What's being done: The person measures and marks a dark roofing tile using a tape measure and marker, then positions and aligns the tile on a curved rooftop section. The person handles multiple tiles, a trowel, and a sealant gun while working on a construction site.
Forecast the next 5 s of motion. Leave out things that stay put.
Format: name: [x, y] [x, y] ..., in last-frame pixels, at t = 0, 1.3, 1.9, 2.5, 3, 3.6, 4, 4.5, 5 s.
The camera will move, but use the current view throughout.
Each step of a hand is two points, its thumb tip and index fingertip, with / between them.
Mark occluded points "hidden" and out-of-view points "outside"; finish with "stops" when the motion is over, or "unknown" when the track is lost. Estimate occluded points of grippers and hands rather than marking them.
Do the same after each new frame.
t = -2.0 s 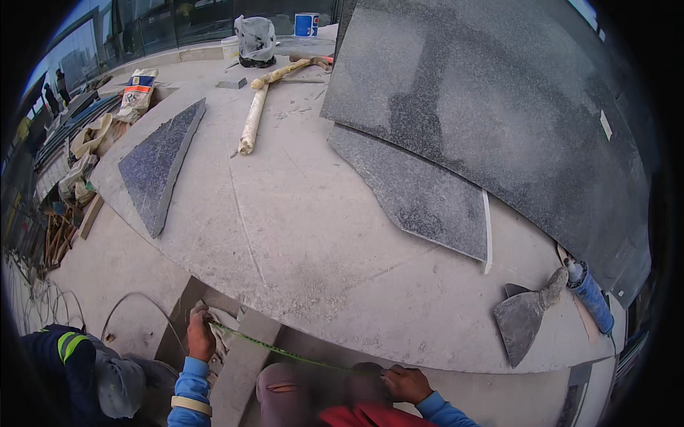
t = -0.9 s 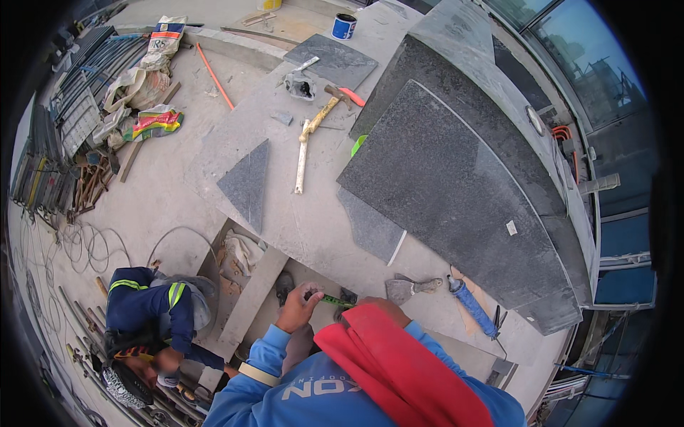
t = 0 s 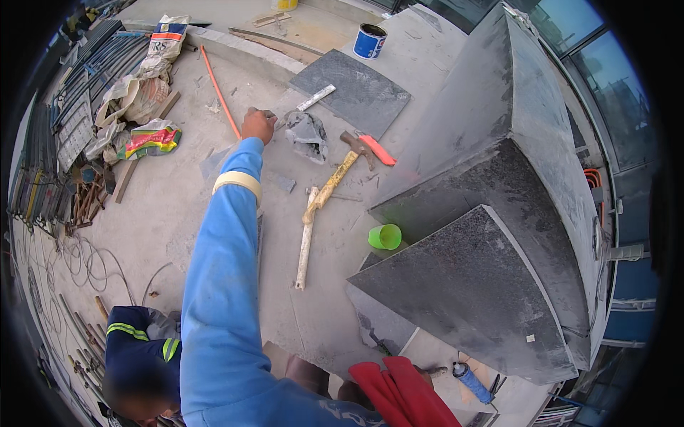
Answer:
green tape measure with black case: hidden [431, 394] [471, 331] [360, 393] [326, 402] [363, 341] [382, 288] [361, 297] [360, 291]
pointed metal marking blade: [316, 97] [373, 369] [354, 367] [323, 371] [319, 364] [454, 325] [426, 355] [409, 325] [389, 309]
left hand: [275, 120]/[272, 117] [331, 368]/[331, 372] [342, 367]/[340, 360] [370, 371]/[378, 365] [319, 381]/[326, 387] [374, 312]/[372, 319] [392, 259]/[389, 272] [357, 268]/[348, 273] [354, 268]/[344, 265]
right hand: [405, 371]/[407, 371] [430, 382]/[429, 379] [441, 316]/[449, 308] [380, 358]/[377, 354] [346, 353]/[342, 342] [439, 341]/[449, 325] [422, 366]/[428, 350] [416, 339]/[410, 320] [396, 323]/[391, 303]

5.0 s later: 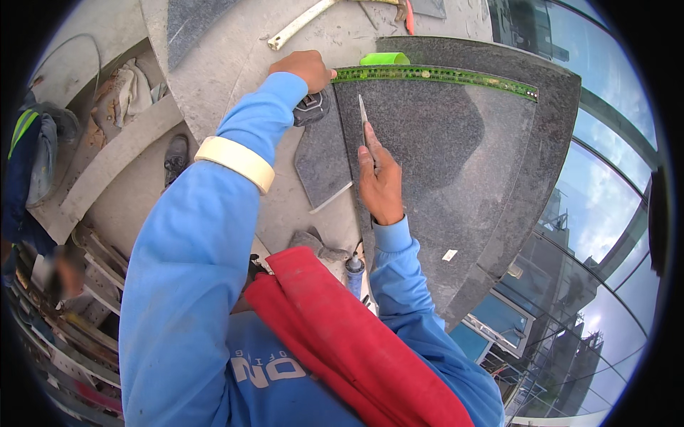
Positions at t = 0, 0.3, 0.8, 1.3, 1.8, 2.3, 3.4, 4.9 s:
green tape measure with black case: [311, 107] [312, 107] [315, 106] [319, 104] [315, 103] [321, 102] [310, 102] [286, 297]
pointed metal marking blade: [367, 128] [354, 117] [359, 115] [357, 110] [350, 111] [353, 112] [373, 173] hidden
wide scraper trowels: [314, 244] [314, 244] [314, 244] [314, 244] [314, 244] [314, 244] [314, 244] [365, 304]
left hand: [330, 75]/[311, 71] [332, 74]/[314, 68] [332, 73]/[315, 67] [333, 72]/[319, 69] [331, 71]/[316, 64] [333, 69]/[318, 65] [330, 70]/[310, 63] [319, 266]/[297, 265]
right hand: [362, 150]/[369, 125] [349, 141]/[355, 119] [346, 133]/[353, 115] [342, 122]/[350, 103] [340, 130]/[347, 114] [335, 126]/[344, 108] [361, 194]/[375, 173] [362, 320]/[372, 312]

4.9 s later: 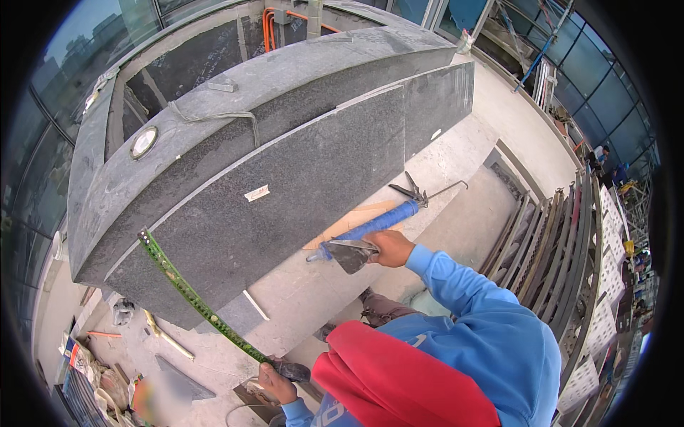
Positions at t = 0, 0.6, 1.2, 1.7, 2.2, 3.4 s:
green tape measure with black case: [292, 371] [377, 287] [401, 262] [360, 202] [390, 243] [408, 226]
pointed metal marking blade: hidden [250, 42] [333, 48] hidden hidden [342, 50]
wide scraper trowels: [351, 254] [314, 57] [320, 62] stops
blue sealant gun: [379, 223] [379, 223] [379, 223] [380, 223] [357, 244] [458, 150]
left hand: [259, 364]/[275, 359] [336, 305]/[343, 297] [348, 277]/[353, 273] [331, 174]/[322, 172] [360, 237]/[338, 235] [393, 215]/[382, 213]
right hand: [368, 259]/[363, 242] [307, 42]/[296, 28] [374, 36]/[374, 24] [409, 215]/[402, 197] [396, 229]/[383, 215] [422, 122]/[421, 112]

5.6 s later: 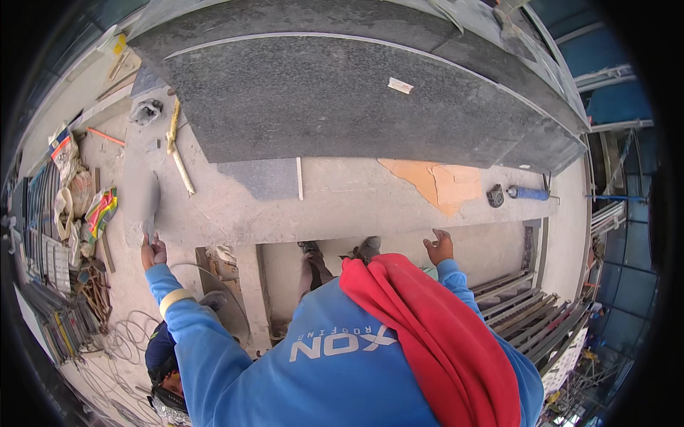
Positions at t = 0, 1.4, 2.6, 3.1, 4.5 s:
triangular tile offcut: [151, 205] [460, 222] [449, 205] [468, 200] [455, 194]
large dark stone tile with sticker: [363, 107] [363, 107] [363, 107] [368, 120] [417, 145]
left hand: [144, 233]/[149, 230] [435, 264]/[435, 250] [434, 177]/[424, 175] [443, 196]/[433, 194] [515, 117]/[502, 116]
right hand: [425, 241]/[434, 229] [436, 256]/[427, 254] [446, 241]/[444, 237] [527, 118]/[532, 117] [563, 161]/[549, 144]

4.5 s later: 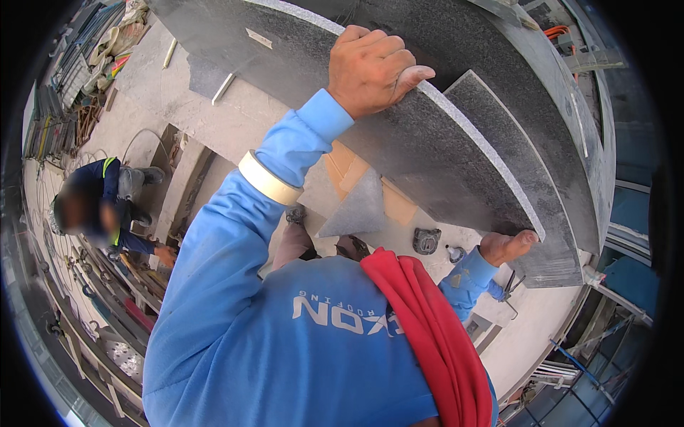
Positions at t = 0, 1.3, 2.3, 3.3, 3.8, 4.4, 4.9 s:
large dark stone tile with sticker: [369, 128] [239, 125] [224, 96] [183, 65] [164, 94] [181, 145] [176, 139]
broken gray tile with white edge: [210, 80] [210, 80] [210, 80] [210, 80] [210, 80] [215, 64] [203, 83]
left hand: [428, 72]/[407, 67] [338, 207]/[338, 180] [153, 36]/[176, 33] [164, 20]/[168, 28] [122, 61]/[131, 59] stops
right hand: [532, 239]/[528, 211] [463, 328]/[451, 309] [454, 353]/[458, 342] [355, 245]/[396, 244] [338, 254]/[375, 251] [235, 54]/[251, 33] [211, 90]/[219, 74]

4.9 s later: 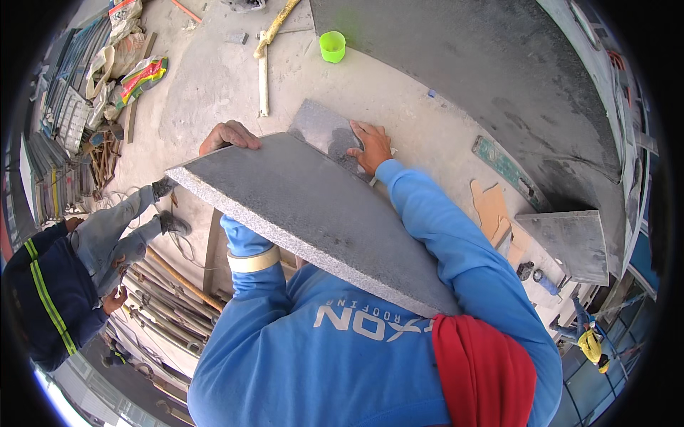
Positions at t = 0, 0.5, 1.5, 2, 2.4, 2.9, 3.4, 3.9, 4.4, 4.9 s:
large dark stone tile with sticker: [321, 219] [341, 220] [447, 278] [462, 275] [421, 236] [411, 226] [413, 218] [418, 215] [405, 212] [394, 209]
left hand: [226, 152]/[242, 144] [231, 143]/[246, 137] [193, 122]/[209, 117] [165, 96]/[204, 70] [210, 101]/[199, 111] [234, 101]/[219, 121] [237, 96]/[221, 117] [238, 95]/[222, 117] [244, 98]/[229, 122] [243, 151]/[228, 151]
right hand: [351, 151]/[353, 125] [396, 160]/[389, 126] [525, 327]/[530, 315] [526, 322]/[527, 310] [516, 288]/[500, 289] [508, 272]/[497, 281] [511, 265]/[500, 274] [515, 260]/[505, 268] [514, 262]/[510, 266] [515, 258]/[512, 271]

